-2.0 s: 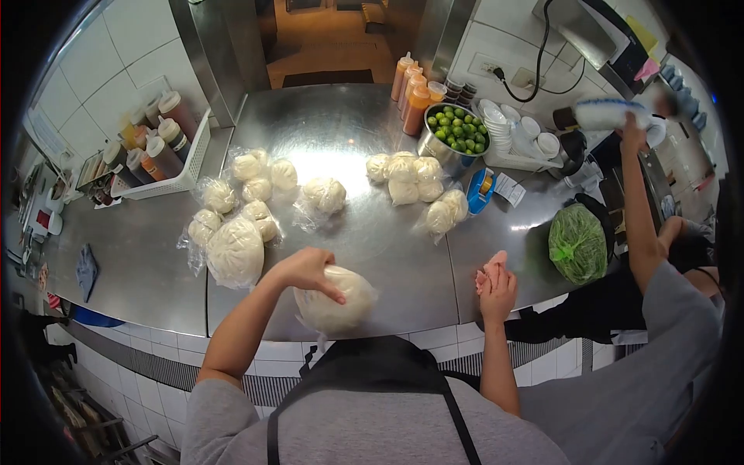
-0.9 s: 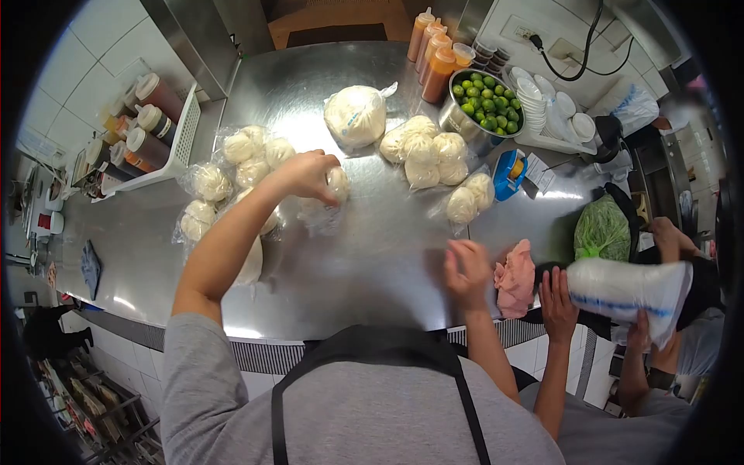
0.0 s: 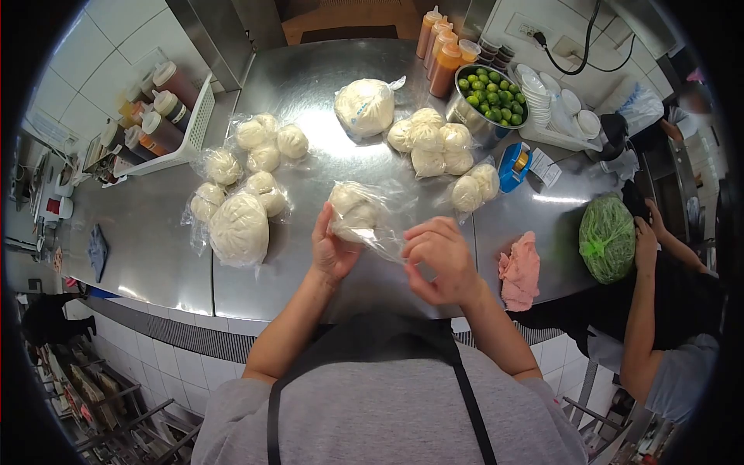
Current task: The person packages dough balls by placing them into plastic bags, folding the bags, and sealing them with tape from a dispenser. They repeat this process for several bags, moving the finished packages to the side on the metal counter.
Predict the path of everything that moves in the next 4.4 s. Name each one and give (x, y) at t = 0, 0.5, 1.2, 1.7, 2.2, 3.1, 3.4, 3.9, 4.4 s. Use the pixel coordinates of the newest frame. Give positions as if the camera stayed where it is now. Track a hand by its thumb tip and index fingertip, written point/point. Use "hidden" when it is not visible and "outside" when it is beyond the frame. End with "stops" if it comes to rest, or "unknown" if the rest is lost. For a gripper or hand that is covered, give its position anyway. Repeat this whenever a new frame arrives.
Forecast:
clear bag with two dough balls: (358, 214) (365, 214) (382, 240) (382, 258) (391, 253) (379, 243) (352, 237) (326, 235) (294, 236)
left hand: (320, 203)/(353, 193) (336, 203)/(342, 188) (364, 235)/(377, 206) (353, 227)/(381, 227) (359, 245)/(381, 233) (343, 232)/(328, 209) (366, 285)/(348, 280) (353, 290)/(346, 289) (345, 298)/(339, 293)
right hand: (410, 256)/(415, 251) (409, 256)/(413, 243) (380, 267)/(399, 214) (402, 272)/(402, 234) (404, 272)/(414, 236) (403, 285)/(402, 254) (378, 281)/(381, 246) (334, 270)/(350, 237) (299, 264)/(304, 232)

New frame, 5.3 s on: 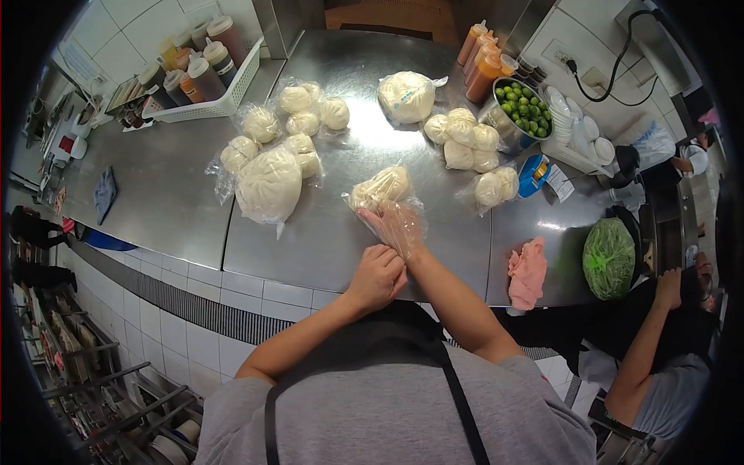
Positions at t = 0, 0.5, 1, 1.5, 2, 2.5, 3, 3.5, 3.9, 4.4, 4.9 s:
clear bag with two dough balls: (381, 191) (381, 190) (434, 246) (440, 222) (433, 210) (442, 201) (440, 212) (433, 224) (423, 240) stops
left hand: (404, 272)/(399, 269) (431, 238)/(430, 235) (399, 231)/(404, 207) (441, 205)/(444, 206) (385, 243)/(402, 241) (398, 204)/(404, 202) (405, 207)/(410, 199) (421, 189)/(415, 196) (400, 217)/(394, 224) (392, 216)/(386, 220) (406, 213)/(396, 213)
right hand: (362, 217)/(382, 219) (389, 276)/(392, 256) (485, 250)/(486, 248) (473, 223)/(472, 210) (451, 262)/(447, 256) (470, 236)/(472, 227) (458, 249)/(462, 239) (464, 230)/(460, 233) (448, 255)/(446, 256) (435, 247)/(444, 245) (426, 253)/(436, 252)

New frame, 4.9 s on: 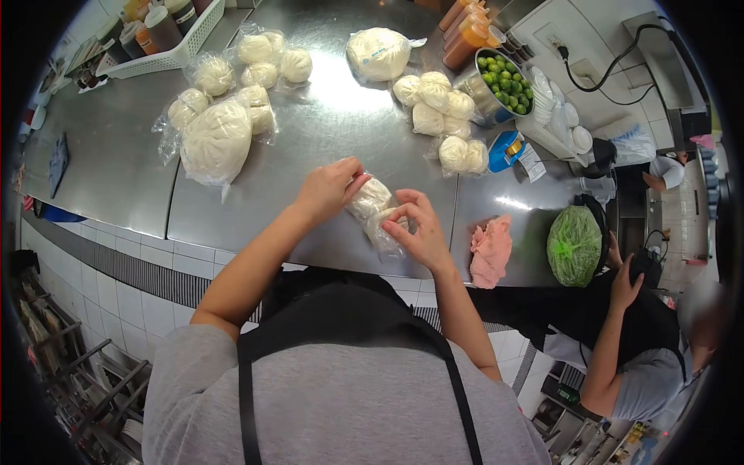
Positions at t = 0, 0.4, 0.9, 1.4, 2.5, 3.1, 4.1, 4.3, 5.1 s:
clear bag with two dough balls: (377, 212) (373, 212) (376, 208) (382, 215) (365, 214) (380, 181) (467, 130) (461, 128) (461, 128)
clear bag with two dough balls: (186, 109) (186, 109) (186, 109) (186, 109) (186, 109) (186, 109) (186, 109) (186, 109) (205, 76)
blue tape dispenser: (506, 151) (506, 151) (506, 151) (506, 151) (506, 151) (525, 158) stops
left hand: (365, 178)/(354, 177) (362, 166)/(351, 163) (374, 233)/(381, 199) (377, 222)/(382, 180) (357, 224)/(361, 177) (374, 199)/(380, 151) (333, 176)/(332, 131) (228, 128)/(212, 104) (219, 82)/(188, 74)
right hand: (386, 224)/(396, 223) (382, 220)/(385, 225) (384, 230)/(390, 232) (517, 165)/(513, 167) (518, 181)/(514, 184) (500, 169)/(497, 177) (453, 150)/(484, 118) (453, 150)/(481, 123) (348, 186)/(354, 155)

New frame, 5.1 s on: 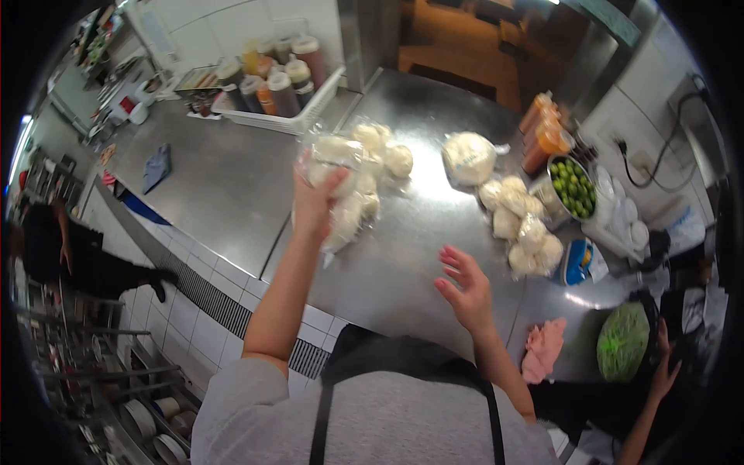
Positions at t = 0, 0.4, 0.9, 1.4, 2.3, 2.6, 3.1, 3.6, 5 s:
clear bag with two dough balls: (334, 163) (450, 263) (452, 263) (451, 268) (461, 287) (468, 284) (441, 283) (413, 252) (410, 272)
left hand: (346, 174)/(316, 154) (419, 242)/(451, 246) (431, 250)/(438, 228) (419, 238)/(440, 233) (435, 274)/(456, 267) (451, 275)/(454, 266) (433, 323)/(422, 309) (421, 321)/(413, 320) (445, 246)/(441, 244)
right hand: (437, 279)/(445, 255) (488, 256)/(482, 250) (493, 300)/(489, 290) (549, 280)/(546, 276) (480, 281)/(473, 277) (486, 308)/(489, 281) (440, 328)/(452, 293) (395, 283)/(418, 251) (427, 309)/(431, 300)

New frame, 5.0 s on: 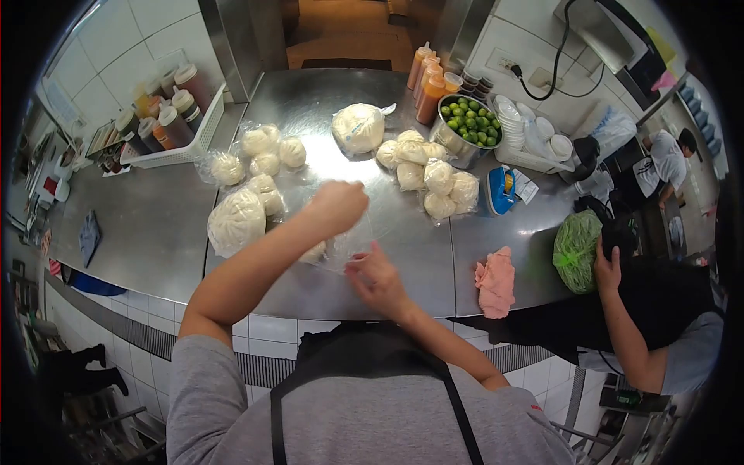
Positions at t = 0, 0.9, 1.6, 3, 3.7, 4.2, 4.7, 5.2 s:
clear bag with two dough balls: (320, 249) (394, 226) (393, 229) (389, 237) (398, 237) (397, 238) (396, 239) (386, 243)
left hand: (347, 213)/(343, 213) (363, 250)/(376, 243) (354, 230)/(356, 223) (374, 233)/(363, 220) (398, 253)/(373, 213) unknown
right hand: (351, 279)/(350, 269) (416, 250)/(415, 237) (430, 250)/(432, 244) (410, 247)/(410, 255) (512, 192)/(511, 196) (505, 206)/(504, 208) (495, 214)/(493, 214) (390, 236)/(384, 233)

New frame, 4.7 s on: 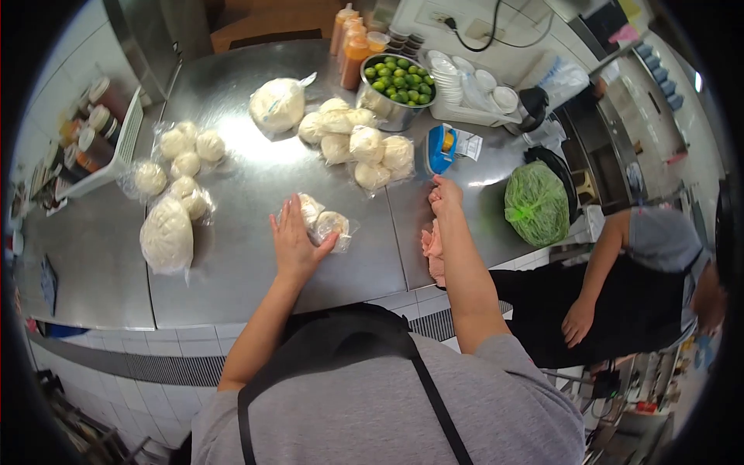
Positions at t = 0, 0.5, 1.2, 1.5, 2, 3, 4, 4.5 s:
clear bag with two dough balls: (323, 223) (322, 228) (318, 229) (294, 173) stops
clear bag with two dough balls: (198, 156) (198, 156) (198, 156) (197, 155) (233, 167) (258, 242) (330, 234) (370, 242)
left hand: (333, 235)/(293, 197) (333, 240)/(286, 197) (319, 241)/(278, 196) (228, 152)/(214, 113) (250, 178)/(258, 141) (254, 217)/(246, 203) (291, 221)/(293, 217) (353, 235)/(347, 224)
right hand: (436, 175)/(435, 176) (318, 221)/(312, 218) (315, 233)/(311, 211) (307, 203)/(301, 182) (317, 247)/(318, 240) (275, 218)/(276, 205) (342, 257)/(356, 225) (379, 271)/(389, 241)

